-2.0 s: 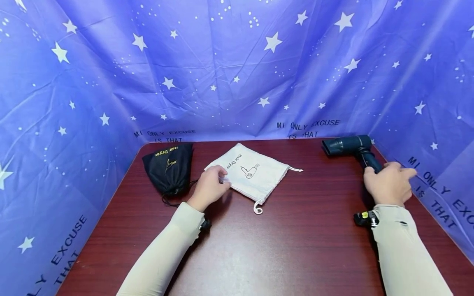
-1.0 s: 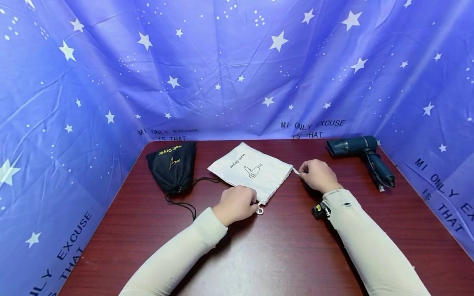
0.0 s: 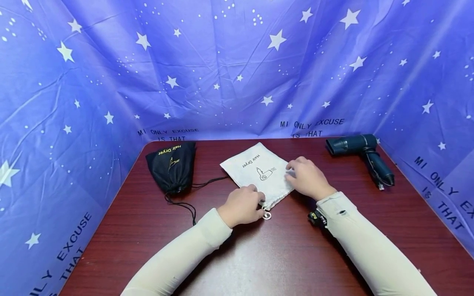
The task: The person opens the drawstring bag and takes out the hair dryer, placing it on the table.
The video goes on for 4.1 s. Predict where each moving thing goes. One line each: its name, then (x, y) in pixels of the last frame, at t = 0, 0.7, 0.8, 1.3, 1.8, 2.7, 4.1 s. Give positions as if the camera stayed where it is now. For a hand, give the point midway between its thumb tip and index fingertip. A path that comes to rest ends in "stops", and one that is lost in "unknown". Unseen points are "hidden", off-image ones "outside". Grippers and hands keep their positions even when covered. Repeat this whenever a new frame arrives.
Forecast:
white drawstring bag: (261, 173) (266, 174) (268, 175) (281, 177) (293, 178) (313, 181) (330, 182)
left hand: (269, 209) (271, 206) (271, 206) (277, 206) (288, 207) (305, 213) (320, 218)
right hand: (294, 173) (289, 185) (290, 185) (303, 187) (315, 189) (335, 192) (352, 194)

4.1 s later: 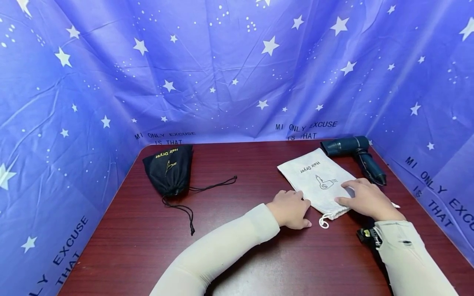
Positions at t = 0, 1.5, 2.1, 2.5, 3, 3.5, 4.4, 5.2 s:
left hand: (315, 218) (315, 216) (305, 219) (297, 215) (287, 211) (276, 207) (253, 189) (239, 176)
right hand: (346, 194) (346, 193) (345, 193) (339, 189) (324, 188) (309, 185) (281, 179) (264, 180)

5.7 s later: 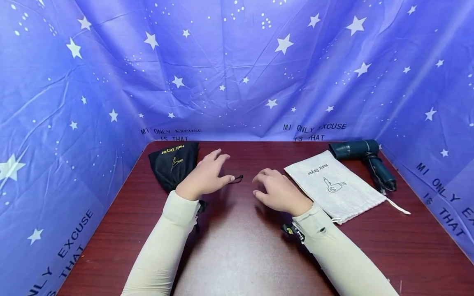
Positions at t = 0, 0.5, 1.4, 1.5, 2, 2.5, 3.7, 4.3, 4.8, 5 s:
left hand: (238, 167) (225, 160) (202, 152) (200, 152) (191, 154) (186, 155) (179, 160) (182, 167) stops
right hand: (260, 188) (251, 186) (231, 186) (230, 187) (219, 189) (210, 186) (188, 181) (190, 183) (192, 184) (193, 186)

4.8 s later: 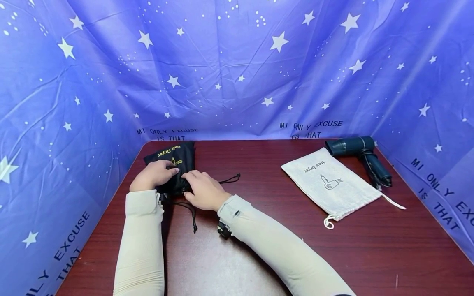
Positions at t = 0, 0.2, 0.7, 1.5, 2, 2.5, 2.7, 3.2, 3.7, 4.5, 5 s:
black drawstring bag: (173, 166) (174, 167) (177, 168) (184, 170) (188, 171) (193, 171) (195, 171) (200, 173) (206, 173) (215, 175) (221, 176)
left hand: (181, 167) (182, 167) (185, 168) (193, 171) (198, 172) (203, 172) (205, 173) (209, 173) (215, 174) (223, 177) (230, 177)
right hand: (189, 184) (190, 185) (194, 187) (201, 182) (205, 182) (209, 183) (212, 184) (216, 185) (222, 187) (231, 191) (239, 193)

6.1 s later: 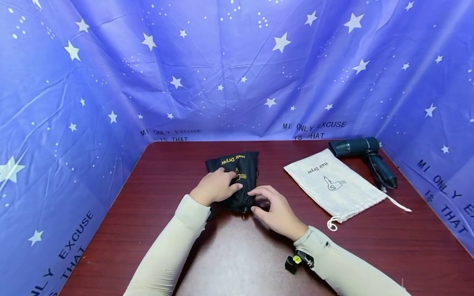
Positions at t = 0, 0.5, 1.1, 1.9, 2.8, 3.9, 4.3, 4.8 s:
left hand: (245, 180) (247, 182) (245, 205) (244, 206) (244, 196) (244, 188) stops
right hand: (257, 202) (259, 203) (260, 203) (260, 202) (257, 192) (253, 184) stops

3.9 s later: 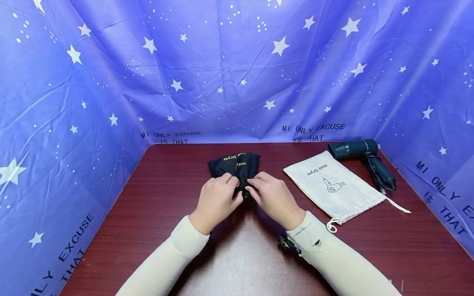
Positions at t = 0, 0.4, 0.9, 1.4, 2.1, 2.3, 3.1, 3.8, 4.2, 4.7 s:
right hand: (253, 185) (254, 185) (255, 185) (256, 184) (257, 186) (257, 186) (260, 186) (261, 185) (262, 184) (265, 182)

